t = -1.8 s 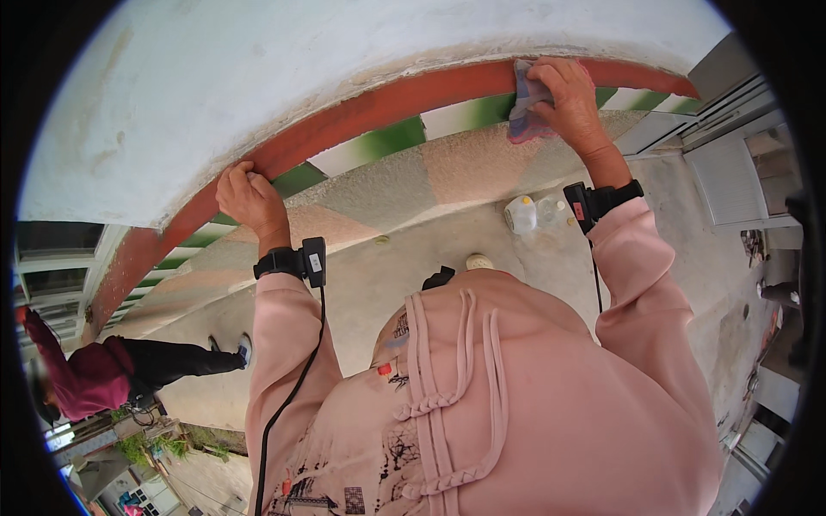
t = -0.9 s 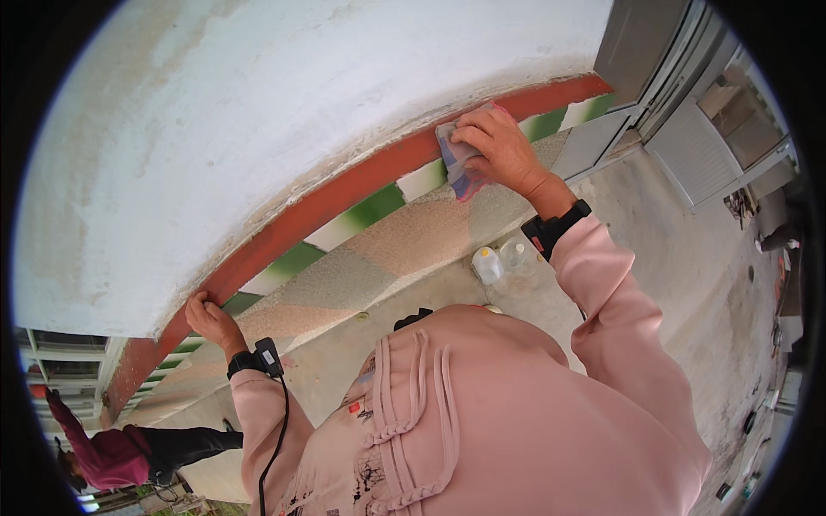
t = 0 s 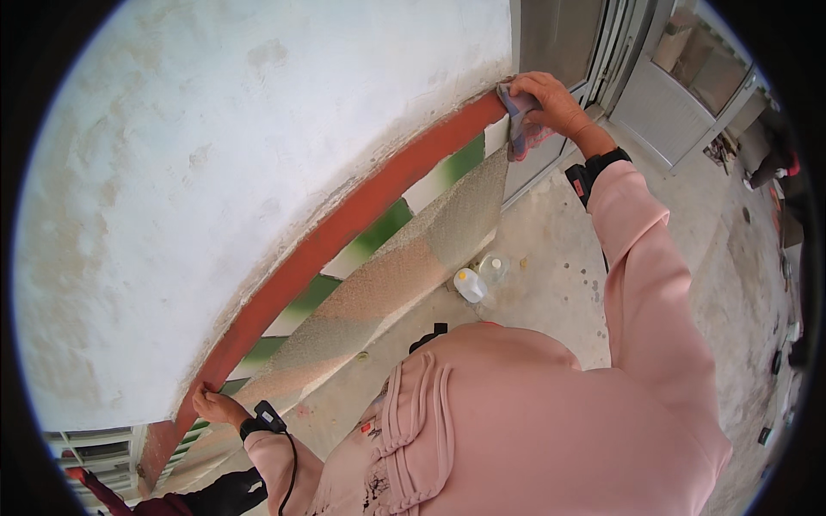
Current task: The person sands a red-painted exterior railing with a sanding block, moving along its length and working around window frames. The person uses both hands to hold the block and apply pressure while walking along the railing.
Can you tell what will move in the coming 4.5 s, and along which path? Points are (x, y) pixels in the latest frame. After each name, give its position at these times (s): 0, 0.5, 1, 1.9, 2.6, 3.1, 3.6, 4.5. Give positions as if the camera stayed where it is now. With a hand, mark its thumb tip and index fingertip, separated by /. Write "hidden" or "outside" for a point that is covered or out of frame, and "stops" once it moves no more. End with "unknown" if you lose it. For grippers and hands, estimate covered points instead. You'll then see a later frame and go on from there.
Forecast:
grey, blue and pink checked cloth: (519, 120) (522, 123) (486, 149) (315, 288) (250, 354) (283, 316) (400, 206) (417, 192)
left hand: (205, 391)/(201, 383) (205, 391)/(203, 382) (208, 387)/(207, 380) (213, 378)/(210, 372) (213, 377)/(212, 370) (211, 381)/(207, 372) (207, 386)/(204, 376) (206, 389)/(203, 380)
right hand: (528, 117)/(513, 92) (532, 114)/(515, 84) (494, 142)/(477, 113) (329, 283)/(294, 274) (255, 355)/(236, 352) (295, 311)/(274, 312) (415, 207)/(391, 190) (426, 193)/(403, 174)

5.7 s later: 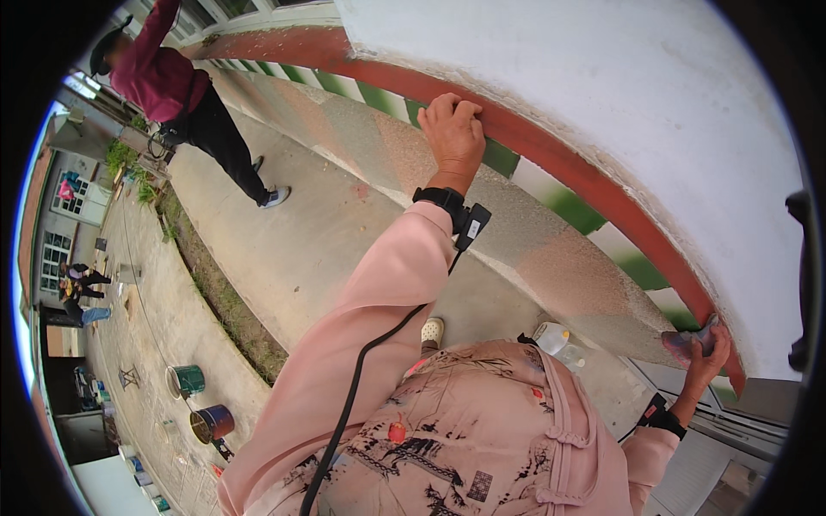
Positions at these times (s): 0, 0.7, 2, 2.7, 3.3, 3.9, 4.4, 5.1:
grey, blue and pink checked cloth: (689, 341) (688, 337) (721, 377) (720, 372) (690, 325) (699, 336) (719, 367) (723, 376)
left hand: (472, 117)/(477, 111) (456, 114)/(464, 107) (422, 103)/(429, 97) (427, 103)/(435, 97) (439, 106)/(446, 98) stops
right hand: (697, 342)/(714, 326) (690, 343)/(708, 329) (740, 380)/(738, 385) (735, 377)/(729, 400) (703, 331)/(705, 356) (715, 344)/(712, 367) (731, 374)/(722, 392) (736, 384)/(724, 388)

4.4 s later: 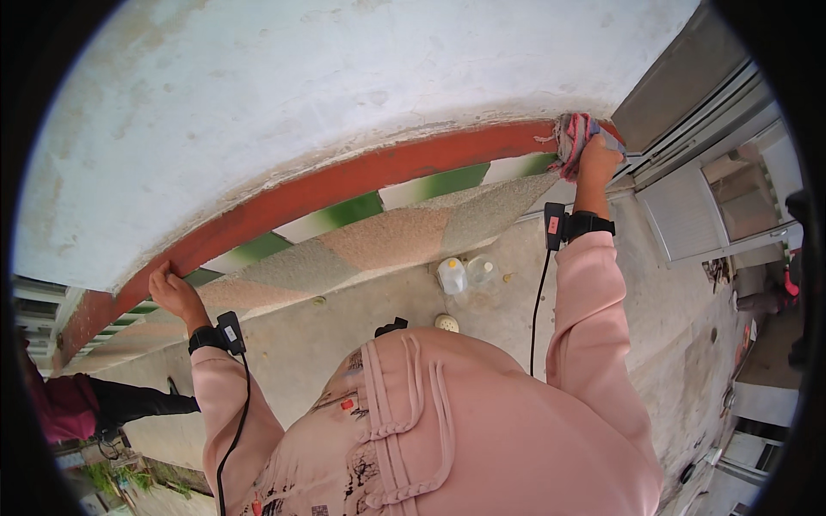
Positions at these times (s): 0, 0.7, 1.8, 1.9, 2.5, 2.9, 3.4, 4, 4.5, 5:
grey, blue and pink checked cloth: (580, 143) (596, 142) (481, 154) (477, 154) (428, 171) (394, 185) (322, 237) (259, 227) (273, 225) (286, 221)
left hand: (167, 276)/(167, 263) (168, 273)/(167, 263) (183, 259)/(181, 249) (183, 259)/(181, 249) (189, 257)/(184, 249) (195, 258)/(185, 248) (196, 261)/(184, 248) (235, 332)/(232, 327) (279, 361)/(279, 361) (286, 379)/(285, 380)
right hand: (597, 134)/(610, 154) (615, 133)/(612, 147) (499, 139)/(510, 158) (494, 140)/(505, 158) (438, 155)/(450, 170) (399, 170)/(417, 182) (313, 209)/(327, 186) (276, 229)/(244, 200) (299, 238)/(264, 210) (303, 224)/(280, 207)

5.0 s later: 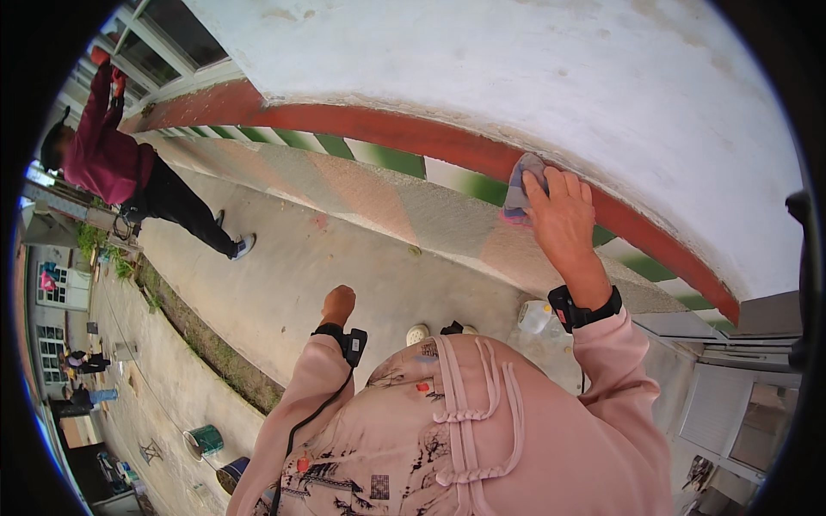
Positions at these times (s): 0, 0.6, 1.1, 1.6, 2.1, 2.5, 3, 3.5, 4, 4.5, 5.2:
grey, blue and pink checked cloth: (523, 190) (487, 175) (399, 141) (292, 243) (265, 243) (242, 248) (207, 271) (176, 266) (154, 268) (152, 254) (172, 180)
left hand: (352, 296)/(349, 295) (350, 298)/(348, 300) (318, 333)/(318, 331) (285, 361)/(292, 360) (273, 355)/(280, 354) (251, 347)/(255, 346) (212, 338)/(216, 337) (171, 312)/(174, 311) (131, 302)/(127, 306) (142, 272)/(145, 270) (180, 215)/(184, 213)
right hand: (532, 203)/(529, 175) (498, 180)/(493, 156) (410, 147)/(395, 126) (279, 234)/(284, 220) (246, 242)/(257, 226) (228, 252)/(234, 237) (198, 274)/(203, 261) (170, 269)/(172, 260) (149, 270)/(152, 263) (148, 251)/(151, 243) (173, 181)/(172, 170)

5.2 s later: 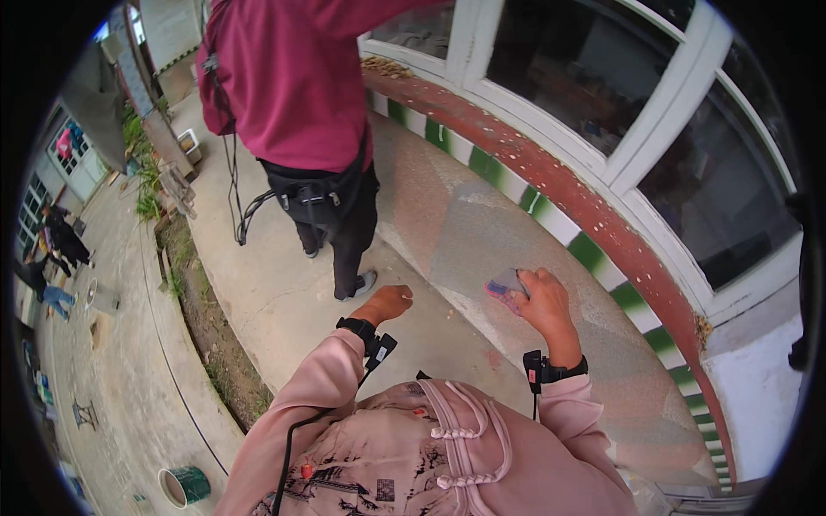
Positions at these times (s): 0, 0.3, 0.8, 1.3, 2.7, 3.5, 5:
grey, blue and pink checked cloth: (508, 289) (613, 293) (629, 290) (645, 315) (640, 309) stops
left hand: (409, 303)/(408, 297) (471, 299)/(470, 293) (566, 257)/(578, 254) (610, 247)/(617, 242) (606, 246)/(609, 244) stops
right hand: (516, 296)/(521, 276) (621, 302)/(630, 278) (628, 292)/(639, 276) (641, 331)/(652, 309) (639, 315)/(643, 301) (641, 310)/(646, 303) (638, 316)/(642, 302)

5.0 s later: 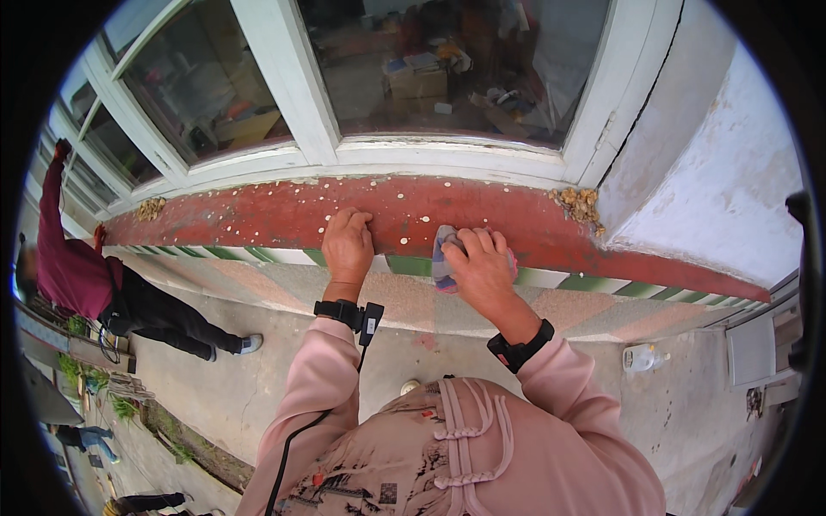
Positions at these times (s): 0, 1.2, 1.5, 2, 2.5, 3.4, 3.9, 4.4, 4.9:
grey, blue and pink checked cloth: (449, 257) (531, 164) (465, 158) (364, 156) (373, 155) (528, 171) (460, 234) (469, 232) (458, 232)
left hand: (362, 226)/(367, 218) (365, 225)/(370, 217) (367, 227)/(372, 217) (372, 230)/(375, 219) (366, 231)/(370, 221) (363, 223)/(368, 217) (364, 220)/(368, 214) (442, 217)/(447, 201) (471, 261)/(478, 226)
right hand: (459, 263)/(447, 249) (542, 161)/(533, 147) (473, 147)/(474, 143) (371, 150)/(371, 146) (382, 149)/(383, 147) (523, 150)/(527, 137) (476, 210)/(477, 178) (527, 217)/(528, 206) (524, 224)/(524, 213)

